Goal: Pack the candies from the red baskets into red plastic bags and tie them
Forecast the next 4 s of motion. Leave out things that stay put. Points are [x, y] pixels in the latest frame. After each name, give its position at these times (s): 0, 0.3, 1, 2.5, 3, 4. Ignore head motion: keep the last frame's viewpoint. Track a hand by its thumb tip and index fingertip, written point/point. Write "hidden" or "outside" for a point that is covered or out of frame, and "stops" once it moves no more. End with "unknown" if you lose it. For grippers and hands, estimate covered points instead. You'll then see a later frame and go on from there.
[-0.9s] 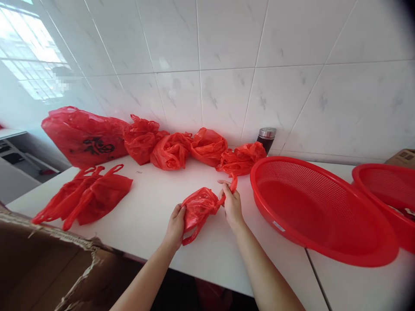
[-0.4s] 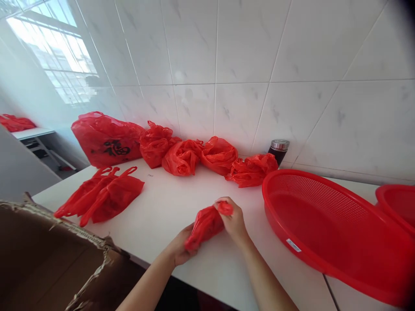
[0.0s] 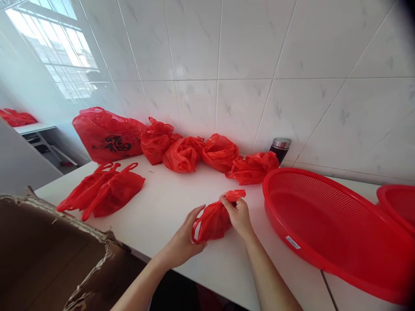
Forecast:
small tied red plastic bag of candies: [213, 221] [209, 224] [220, 237] [215, 231] [173, 189] [128, 190]
left hand: [205, 241]/[205, 206] [206, 215]/[207, 212] [213, 238]/[222, 221] [208, 211]/[209, 199] [176, 170]/[170, 162] [124, 176]/[119, 175]
right hand: [222, 197]/[221, 200] [216, 208]/[214, 200] [221, 203]/[220, 199] [226, 199]/[223, 204] [230, 196]/[228, 193] [225, 199]/[223, 201]

